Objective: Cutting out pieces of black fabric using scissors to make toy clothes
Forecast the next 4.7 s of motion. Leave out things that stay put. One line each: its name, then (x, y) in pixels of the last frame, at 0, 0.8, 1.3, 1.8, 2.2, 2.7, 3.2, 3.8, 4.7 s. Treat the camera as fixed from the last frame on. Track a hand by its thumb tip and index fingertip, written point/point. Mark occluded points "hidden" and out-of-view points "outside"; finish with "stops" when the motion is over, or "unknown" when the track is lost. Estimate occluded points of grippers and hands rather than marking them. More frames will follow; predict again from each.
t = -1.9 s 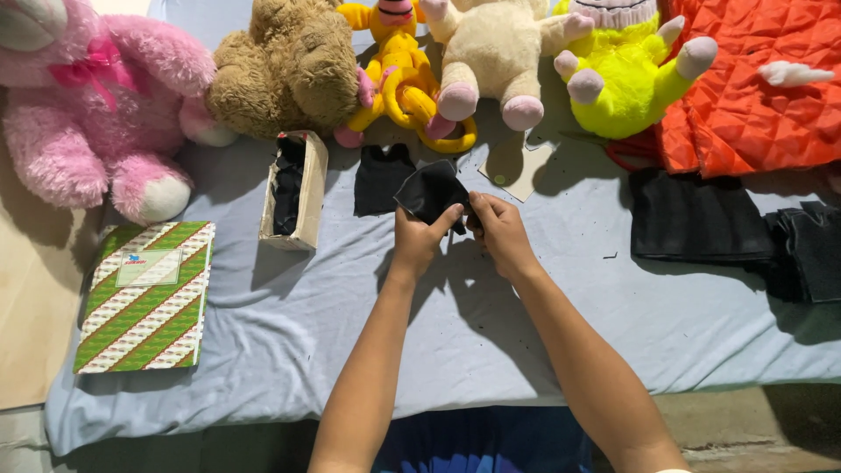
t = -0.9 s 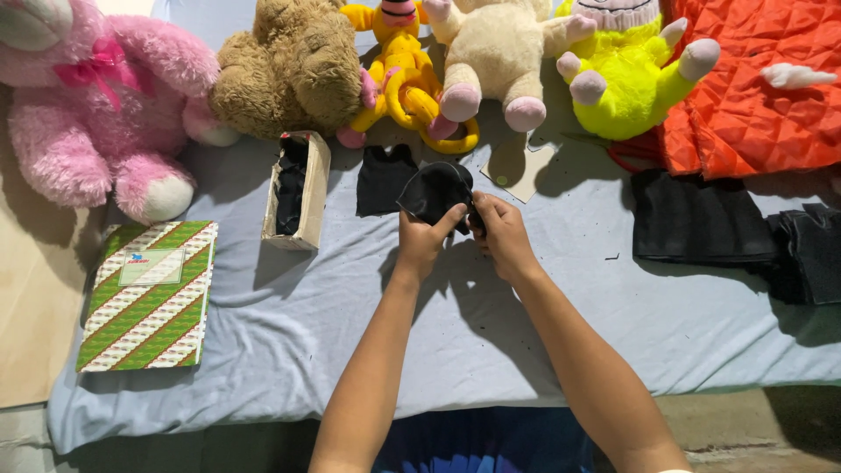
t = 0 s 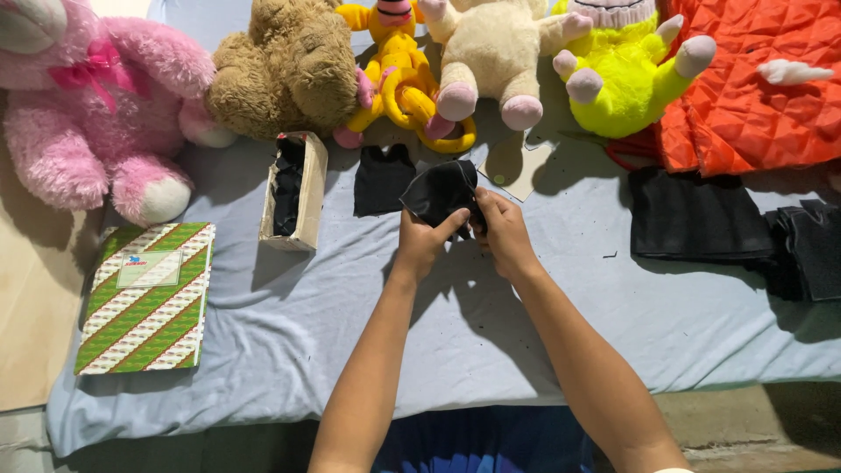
small black fabric cutout: (439, 192) (449, 195) (451, 197) (452, 199) (452, 201) (443, 197) (423, 194) (449, 209) (452, 209)
black and red thread snips: (478, 215) (484, 209) (485, 207) (488, 204) (487, 201) (510, 188) (486, 200) (498, 185) (501, 183)
left hand: (465, 202)/(453, 190) (479, 210)/(454, 181) (480, 211)/(461, 181) (483, 220)/(465, 180) (478, 224)/(458, 168) (471, 214)/(444, 165) (420, 196)/(417, 189) (462, 212)/(467, 201) (452, 220)/(432, 218)
right hand: (479, 187)/(472, 214) (486, 183)/(479, 210) (487, 184)/(477, 205) (489, 182)/(480, 206) (489, 182)/(479, 206) (518, 169)/(506, 189) (485, 210)/(485, 198) (486, 195)/(480, 192) (481, 190)/(481, 182)

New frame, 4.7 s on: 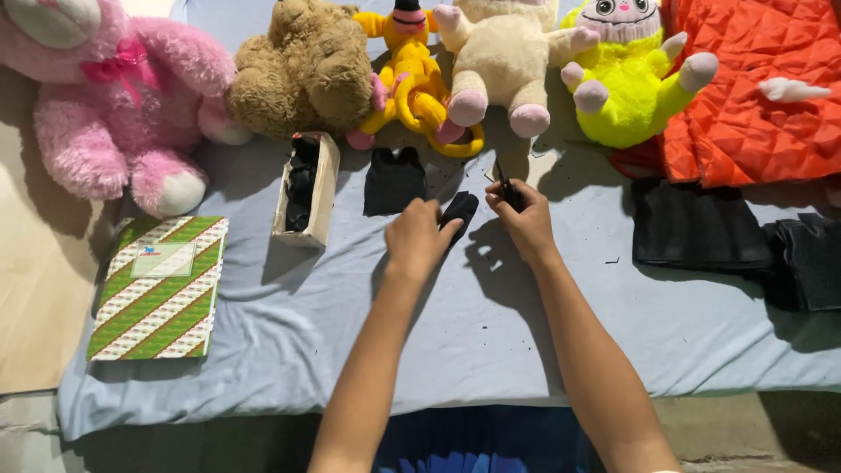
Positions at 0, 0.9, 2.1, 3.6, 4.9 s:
small black fabric cutout: (459, 213) (468, 230) (450, 205) (468, 243) (396, 180)
left hand: (458, 224)/(439, 222) (467, 205)/(467, 194) (436, 189)/(457, 178) (456, 227)/(471, 217) (380, 181)/(391, 148)
right hand: (488, 196)/(488, 188) (472, 209)/(483, 214) (478, 211)/(476, 205) (479, 207)/(481, 210) (497, 189)/(492, 191)

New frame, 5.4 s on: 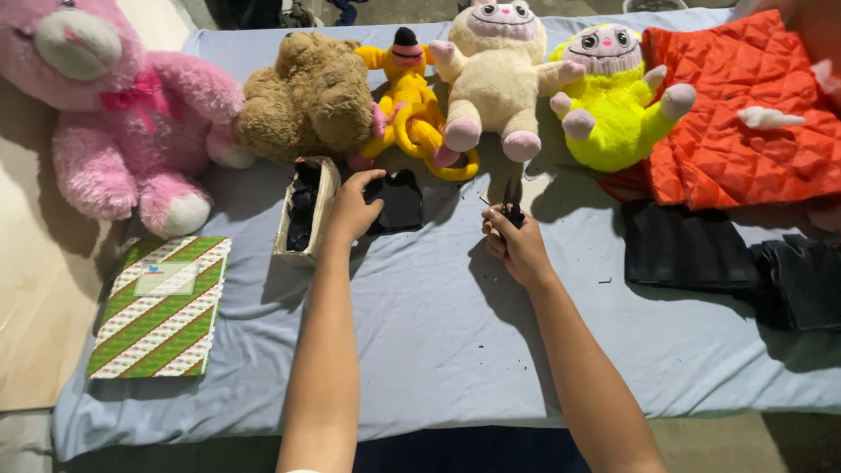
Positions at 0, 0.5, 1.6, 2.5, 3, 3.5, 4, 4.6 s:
black and red thread snips: (511, 205) (502, 211) (574, 202) stops
long black fabric strip: (687, 246) (687, 246) (687, 246) (692, 245) (673, 242) (632, 245) (628, 255) (586, 259)
left hand: (378, 201)/(385, 170) (418, 213)/(400, 187) (451, 256)/(452, 239) (448, 254)/(450, 239) (447, 252)/(448, 239) (444, 245)/(443, 235) (561, 259)/(559, 249) (543, 243)/(530, 243)
right hand: (490, 211)/(487, 212) (483, 227)/(491, 198) (638, 233)/(652, 217) (661, 230)/(666, 218) (636, 215)/(630, 202) (606, 213)/(614, 213) (616, 237)/(630, 230) (632, 251)/(642, 226)

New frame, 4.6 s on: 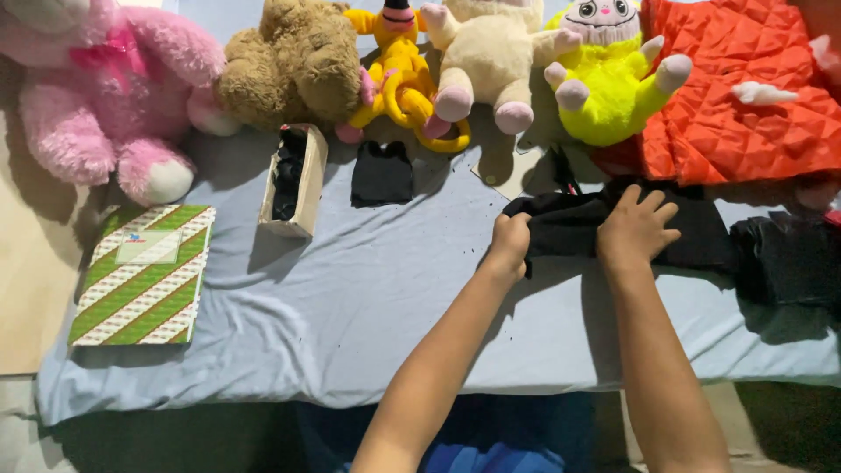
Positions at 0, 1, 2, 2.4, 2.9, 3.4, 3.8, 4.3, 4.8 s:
long black fabric strip: (572, 225) (442, 245) (476, 216) (465, 226) (431, 250) (449, 256) (446, 251) (467, 251) (461, 252)
left hand: (532, 214)/(520, 214) (484, 268)/(470, 211) (409, 211)/(401, 194) (375, 198)/(383, 192) (342, 236)/(346, 226) (402, 224)/(379, 214) (373, 237)/(364, 232) (465, 217)/(470, 203) (439, 190)/(444, 191)
right hand: (621, 224)/(633, 199) (462, 228)/(457, 203) (529, 193)/(538, 178) (550, 189)/(556, 180) (507, 217)/(512, 191) (505, 218)/(508, 193) (499, 224)/(500, 202) (504, 209)/(510, 198) (495, 186)/(491, 171)

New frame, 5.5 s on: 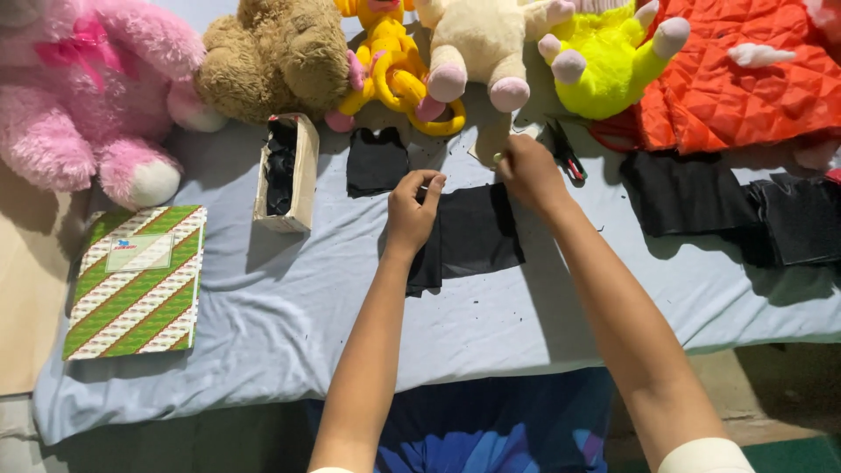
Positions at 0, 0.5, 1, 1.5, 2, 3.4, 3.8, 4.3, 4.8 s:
beige cardboard pattern template: (493, 148) (493, 148) (493, 148) (501, 147) (503, 145) (494, 226) stops
small pale green chalk: (498, 159) (551, 148) hidden hidden hidden (517, 176) (526, 171) (525, 169) (512, 175)
left hand: (439, 175)/(444, 179) (445, 175)/(447, 179) (449, 180)/(450, 181) (450, 181)/(451, 182) (451, 180)/(453, 181) (501, 259)/(493, 221) (498, 247)/(476, 210) (500, 249)/(484, 216) (506, 242)/(492, 208)
right hand: (504, 156)/(507, 156) (570, 126)/(549, 118) (511, 144)/(535, 151) (513, 148)/(532, 141) (527, 150)/(534, 150) (523, 174)/(511, 159) (529, 164)/(535, 156) (525, 162)/(532, 154) (511, 179)/(516, 166)

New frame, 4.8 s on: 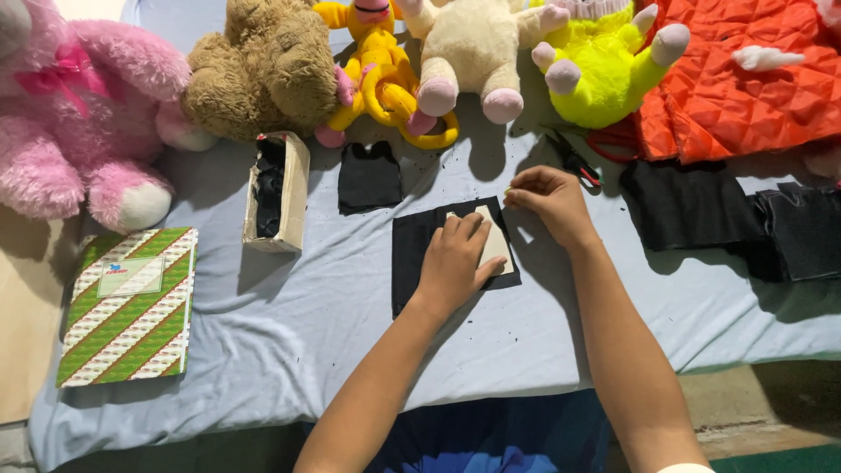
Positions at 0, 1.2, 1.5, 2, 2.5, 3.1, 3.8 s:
small pale green chalk: (509, 192) (489, 202) (495, 214) (498, 217) (498, 218) (508, 211) (503, 226)
right hand: (507, 196)/(512, 182) (492, 200)/(491, 197) (500, 215)/(495, 208) (499, 219)/(496, 212) (500, 219)/(498, 214) (513, 212)/(508, 205) (507, 225)/(503, 220)

